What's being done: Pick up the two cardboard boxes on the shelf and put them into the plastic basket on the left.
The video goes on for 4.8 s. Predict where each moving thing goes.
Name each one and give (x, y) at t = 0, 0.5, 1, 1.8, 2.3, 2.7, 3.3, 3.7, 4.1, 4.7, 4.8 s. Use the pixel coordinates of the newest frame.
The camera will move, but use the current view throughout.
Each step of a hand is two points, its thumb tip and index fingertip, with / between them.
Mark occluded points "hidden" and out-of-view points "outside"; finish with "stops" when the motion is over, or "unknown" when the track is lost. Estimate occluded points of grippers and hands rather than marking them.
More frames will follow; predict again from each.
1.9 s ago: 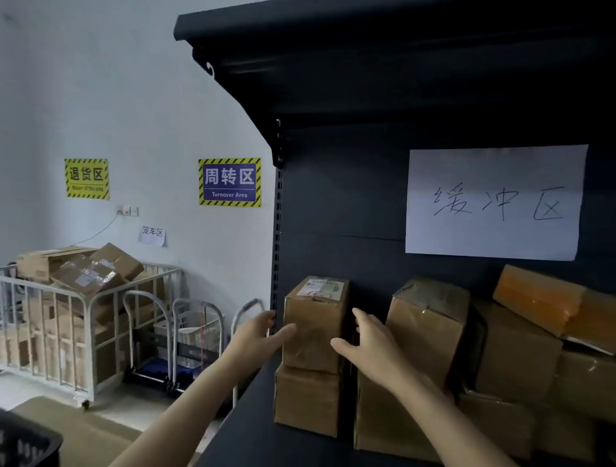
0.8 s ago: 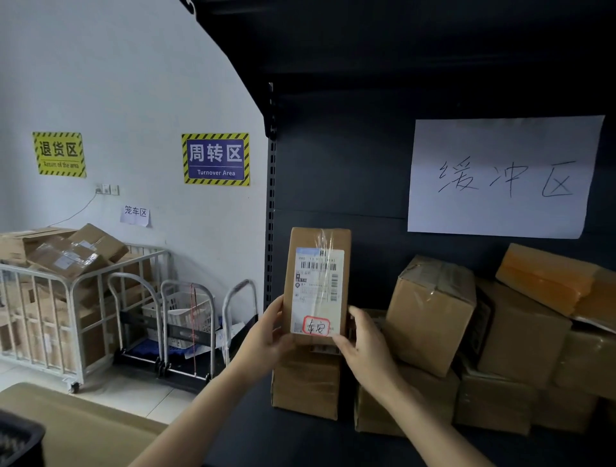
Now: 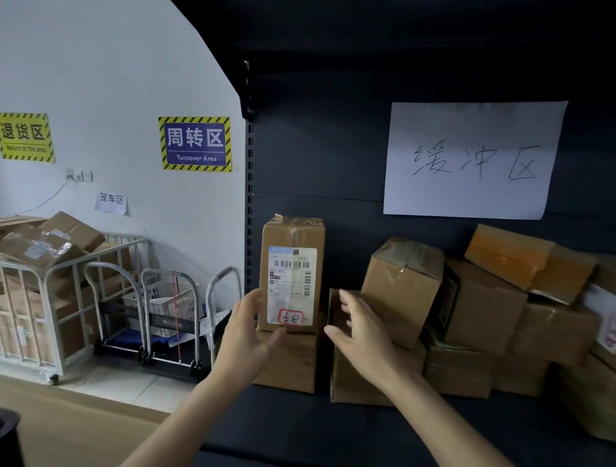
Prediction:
wide cardboard box with yellow-cornered label: (401, 290) (401, 290) (399, 291) (399, 288) (419, 305) (419, 306) (401, 283) (394, 283) (397, 269) (396, 276) (392, 282)
left hand: (284, 329)/(269, 289) (353, 331)/(340, 276) (375, 329)/(356, 274) (386, 308)/(386, 252) (404, 315)/(406, 269) (407, 340)/(375, 288) (380, 337)/(355, 271) (375, 341)/(350, 277) (402, 323)/(371, 270) (362, 333)/(349, 290) (357, 336)/(348, 294)
right hand: (324, 321)/(339, 281) (413, 338)/(419, 290) (417, 338)/(430, 292) (403, 331)/(406, 312) (452, 345)/(462, 332) (438, 318)/(451, 284) (415, 327)/(439, 277) (408, 334)/(435, 284) (406, 323)/(432, 274) (411, 338)/(429, 316) (412, 342)/(424, 321)

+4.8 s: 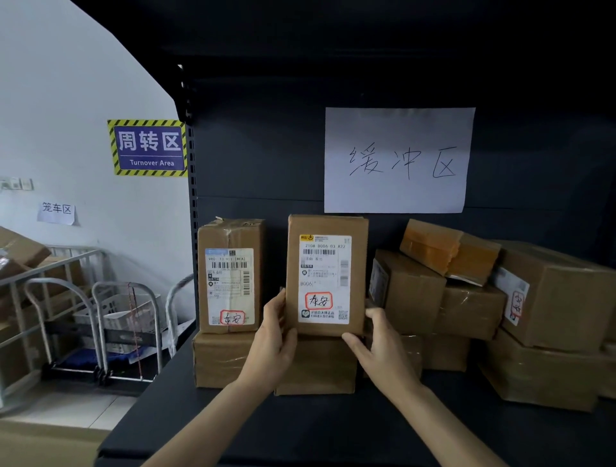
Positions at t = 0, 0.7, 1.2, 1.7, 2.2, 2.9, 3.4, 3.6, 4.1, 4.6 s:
narrow cardboard box with blue-topped label: (231, 275) (231, 275) (233, 274) (228, 267) (200, 274) outside outside hidden hidden hidden
wide cardboard box with yellow-cornered label: (326, 275) (328, 276) (304, 269) (304, 262) (288, 263) (146, 284) outside outside outside outside
left hand: (294, 329)/(285, 290) (221, 290)/(191, 271) (218, 286)/(227, 277) (209, 272)/(220, 273) (179, 282)/(186, 275) outside outside unknown
right hand: (344, 330)/(356, 310) (337, 303)/(351, 273) (309, 287)/(322, 259) (313, 276)/(320, 257) (299, 282)/(310, 250) (169, 311)/(175, 283) outside outside outside outside

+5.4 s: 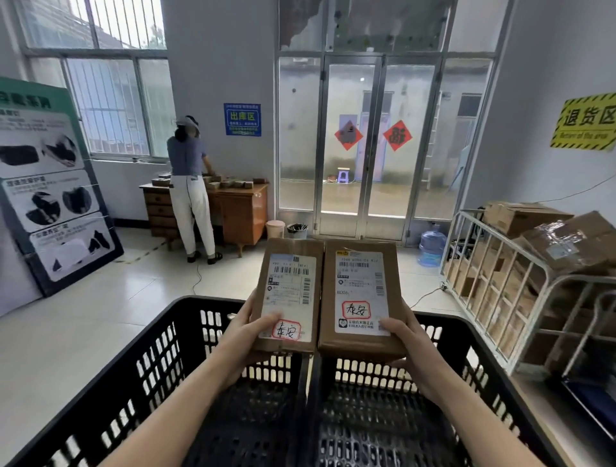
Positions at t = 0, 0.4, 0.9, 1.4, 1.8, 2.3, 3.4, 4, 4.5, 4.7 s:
narrow cardboard box with blue-topped label: (289, 297) (293, 310) (299, 315) (302, 313) (303, 313) (304, 310) (307, 310) (338, 318) (422, 354) (416, 377)
wide cardboard box with yellow-cornered label: (361, 299) (361, 313) (378, 374) (353, 388) (354, 399) (357, 404) stops
left hand: (282, 315)/(274, 291) (286, 312)/(283, 299) (290, 309)/(282, 296) (293, 306)/(284, 290) (295, 304)/(286, 289) (296, 304)/(291, 292) (300, 302)/(292, 292) (334, 308)/(327, 292) (425, 374)/(413, 352) (423, 404)/(407, 379)
right hand: (380, 323)/(380, 292) (379, 324)/(382, 304) (394, 376)/(398, 364) (366, 398)/(375, 394) (368, 408)/(373, 402) (374, 423)/(377, 409) (364, 444)/(366, 405) (353, 336)/(351, 306) (429, 394)/(432, 358) (424, 428)/(427, 386)

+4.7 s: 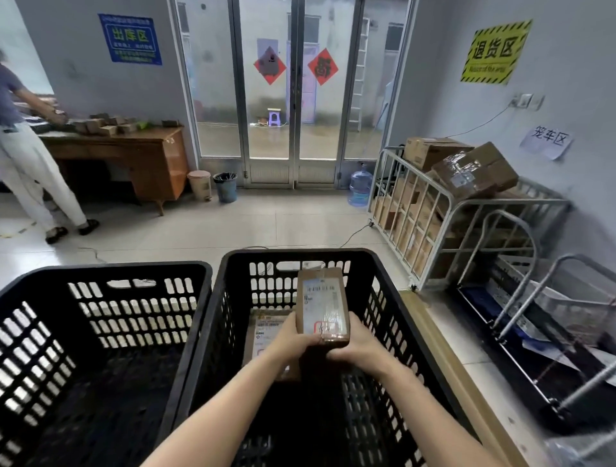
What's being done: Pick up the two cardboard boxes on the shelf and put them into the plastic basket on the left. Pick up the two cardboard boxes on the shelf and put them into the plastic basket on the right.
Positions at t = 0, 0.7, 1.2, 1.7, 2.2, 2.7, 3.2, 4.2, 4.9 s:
narrow cardboard box with blue-topped label: (321, 313) (324, 338) (325, 339) (325, 338) (326, 340) (326, 340) (326, 340) hidden hidden
left hand: (325, 337)/(313, 316) (329, 366)/(301, 342) (307, 370)/(290, 326) (303, 370)/(286, 320) (300, 367)/(290, 307) (324, 417)/(317, 329) outside unknown
right hand: (325, 359)/(332, 319) (329, 388)/(334, 347) (330, 373)/(330, 327) (330, 381)/(331, 330) (328, 376)/(336, 308) (387, 427)/(404, 341) outside unknown

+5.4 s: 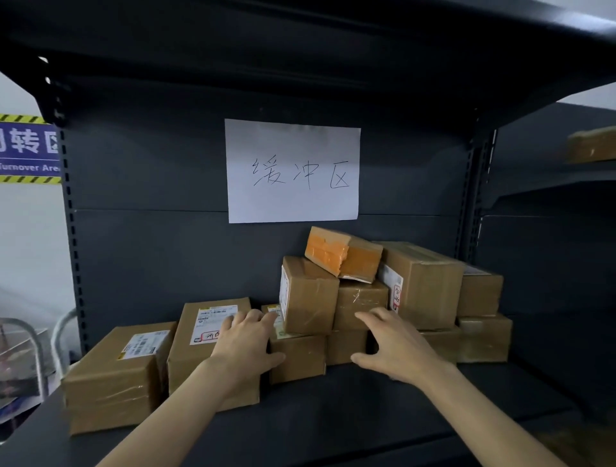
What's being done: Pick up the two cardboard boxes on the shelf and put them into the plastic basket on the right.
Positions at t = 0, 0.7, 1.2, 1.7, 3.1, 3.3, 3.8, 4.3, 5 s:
small box with orange tape: (344, 254) (344, 254) (345, 254) (336, 247) (209, 299) stops
left hand: (286, 347)/(278, 305) (300, 297)/(283, 262) (319, 275)/(292, 247) (313, 272)/(286, 249) (194, 318)/(185, 289) (187, 319)/(186, 288) (191, 326)/(183, 291) (251, 319)/(234, 290) (313, 319)/(294, 303)
right hand: (346, 351)/(350, 303) (356, 276)/(364, 240) (330, 233)/(349, 229) (336, 223)/(342, 223) (236, 301)/(223, 309) (234, 300)/(224, 311) (232, 303)/(232, 288) (293, 272)/(299, 247) (312, 298)/(313, 264)

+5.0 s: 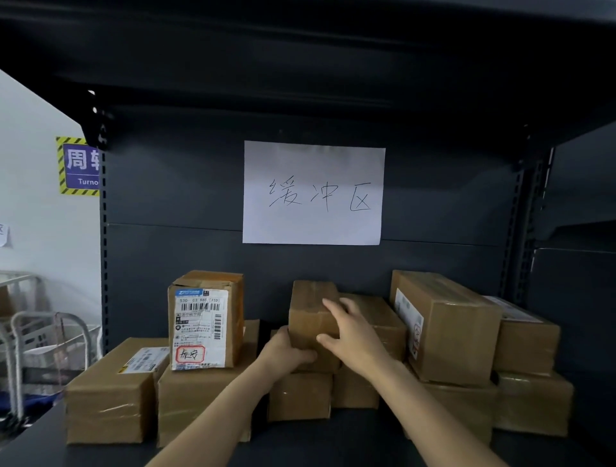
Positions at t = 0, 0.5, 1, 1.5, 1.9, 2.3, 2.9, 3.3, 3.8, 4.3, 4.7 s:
small box with orange tape: (206, 320) (206, 320) (206, 320) (206, 320) (206, 320) (206, 320) (206, 320) (228, 316) (228, 292) (213, 295) (122, 324)
small cardboard box with scribbled label: (314, 324) (318, 311) (315, 307) (315, 305) (313, 310) (304, 319) (303, 323) (297, 321) (300, 297) (291, 301) (230, 316)
left hand: (317, 354)/(301, 332) (316, 338)/(303, 300) (308, 352)/(287, 309) (296, 357)/(277, 300) (291, 341)/(281, 310) (270, 356)/(265, 321) (193, 349)/(158, 323) (214, 344)/(210, 323) (211, 319)/(216, 302) (190, 328)/(194, 300) (85, 370)/(97, 331)
right hand: (316, 330)/(322, 292) (328, 344)/(338, 316) (331, 358)/(350, 324) (312, 365)/(337, 325) (316, 359)/(339, 319) (319, 364)/(333, 325) (307, 349)/(323, 320) (311, 335)/(316, 316) (320, 310)/(323, 293) (316, 312)/(317, 290) (257, 326)/(255, 302)

